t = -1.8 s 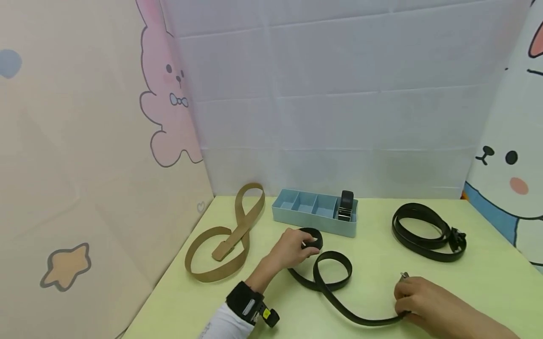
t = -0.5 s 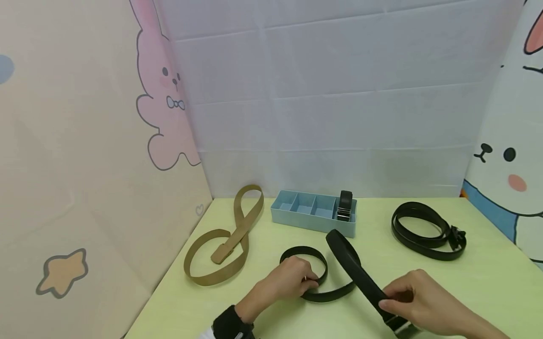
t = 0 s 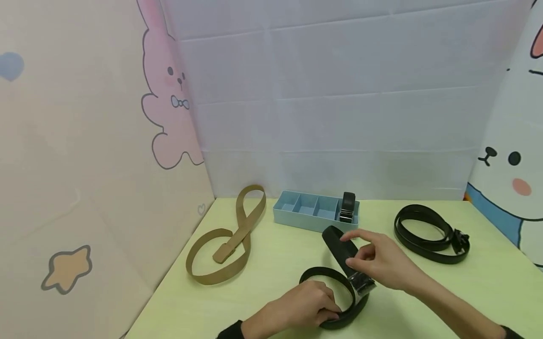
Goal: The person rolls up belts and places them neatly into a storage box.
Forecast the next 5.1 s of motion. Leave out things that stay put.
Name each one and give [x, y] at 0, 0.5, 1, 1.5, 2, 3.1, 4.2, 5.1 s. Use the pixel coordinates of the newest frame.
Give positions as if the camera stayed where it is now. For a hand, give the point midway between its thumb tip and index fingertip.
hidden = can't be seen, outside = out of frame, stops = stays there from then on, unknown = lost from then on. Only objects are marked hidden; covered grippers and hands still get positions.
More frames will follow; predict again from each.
black belt with metal buckle: [342, 281] [350, 293] [345, 288] [350, 291] [348, 290] [350, 286] [357, 283] [358, 287]
left hand: [337, 319] [343, 329] [344, 327] [333, 309] [303, 301] [325, 304] [319, 312] [328, 325]
right hand: [343, 257] [320, 242] [312, 249] [341, 281] [348, 320] [336, 332] [409, 306] [414, 282]

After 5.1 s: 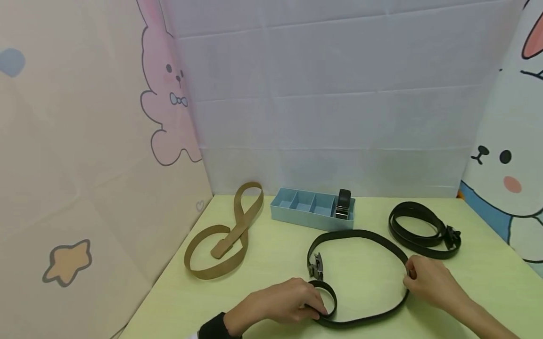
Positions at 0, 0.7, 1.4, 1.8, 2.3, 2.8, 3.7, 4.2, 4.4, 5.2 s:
black belt with metal buckle: [352, 281] [328, 284] [316, 278] [316, 279] [318, 274] [317, 272] [322, 281] [322, 281] [320, 279] [326, 284]
left hand: [322, 318] [333, 310] [334, 282] [334, 279] [313, 272] [307, 270] [319, 268] [321, 274] [319, 273] [307, 293]
right hand: [406, 277] [336, 262] [341, 274] [337, 282] [337, 281] [336, 279] [329, 275] [331, 276] [334, 321] [384, 291]

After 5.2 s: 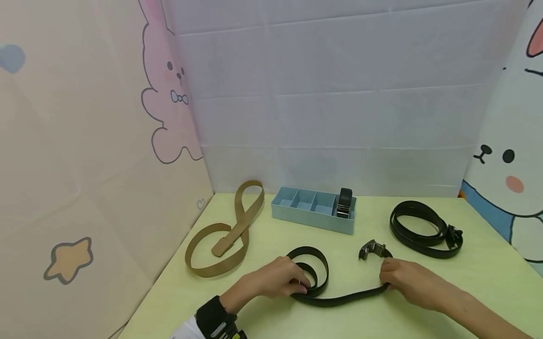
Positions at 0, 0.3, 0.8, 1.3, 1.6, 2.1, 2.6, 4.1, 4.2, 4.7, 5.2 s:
black belt with metal buckle: [327, 282] [329, 284] [329, 277] [335, 276] [336, 279] [339, 281] [339, 282] [333, 275] stops
left hand: [308, 292] [310, 295] [320, 288] [315, 283] [313, 284] [316, 294] [319, 297] [340, 297] [342, 299] stops
right hand: [385, 290] [381, 283] [327, 312] [359, 304] [379, 302] [383, 292] [395, 274] [365, 274] [358, 269] [343, 265] [345, 271]

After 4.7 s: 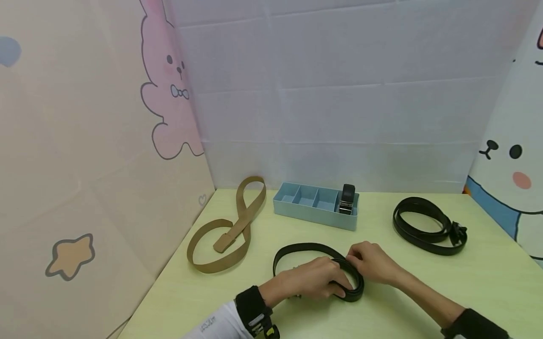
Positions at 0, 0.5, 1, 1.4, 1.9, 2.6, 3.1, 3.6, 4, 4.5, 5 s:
black belt with metal buckle: [334, 271] [335, 270] [337, 270] [335, 270] [333, 272] [332, 286] [325, 287] [328, 283] [329, 280] stops
left hand: [348, 295] [346, 293] [304, 280] [322, 298] [358, 310] [336, 259] [334, 259] [324, 258] [316, 261] [315, 264] [317, 266]
right hand: [345, 262] [347, 268] [348, 264] [346, 260] [340, 255] [337, 261] [331, 290] [334, 331] [371, 287] [364, 275] [362, 285]

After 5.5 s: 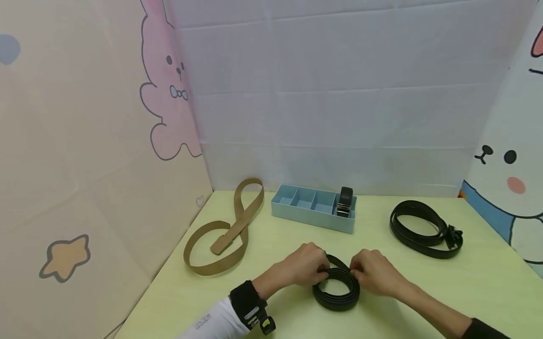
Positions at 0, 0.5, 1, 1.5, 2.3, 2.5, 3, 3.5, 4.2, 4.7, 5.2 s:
black belt with metal buckle: [336, 285] [337, 289] [339, 285] [340, 286] [347, 275] [347, 263] [348, 250] [346, 253] [334, 230] [330, 195] [324, 187]
left hand: [324, 275] [327, 273] [331, 267] [329, 272] [338, 258] [336, 242] [338, 243] [338, 248] [328, 231] [325, 200] [321, 191]
right hand: [350, 276] [343, 279] [344, 274] [344, 272] [345, 257] [348, 241] [358, 226] [353, 229] [337, 232] [331, 203] [326, 193]

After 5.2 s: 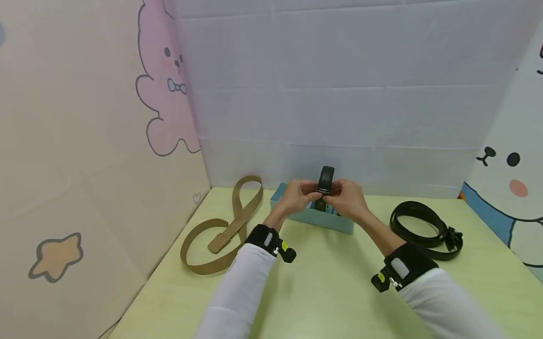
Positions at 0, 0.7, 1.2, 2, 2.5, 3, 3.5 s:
black belt with metal buckle: [324, 186] [323, 190] [324, 199] [322, 204] stops
black belt with dark buckle: [426, 230] [426, 230] [426, 230] [426, 230] [418, 229] [419, 231] [412, 254]
left hand: [321, 190] [320, 197] [322, 200] [323, 203] [387, 234] [421, 253] [391, 262]
right hand: [326, 193] [324, 202] [328, 207] [330, 215] [417, 239] [430, 247] [415, 271]

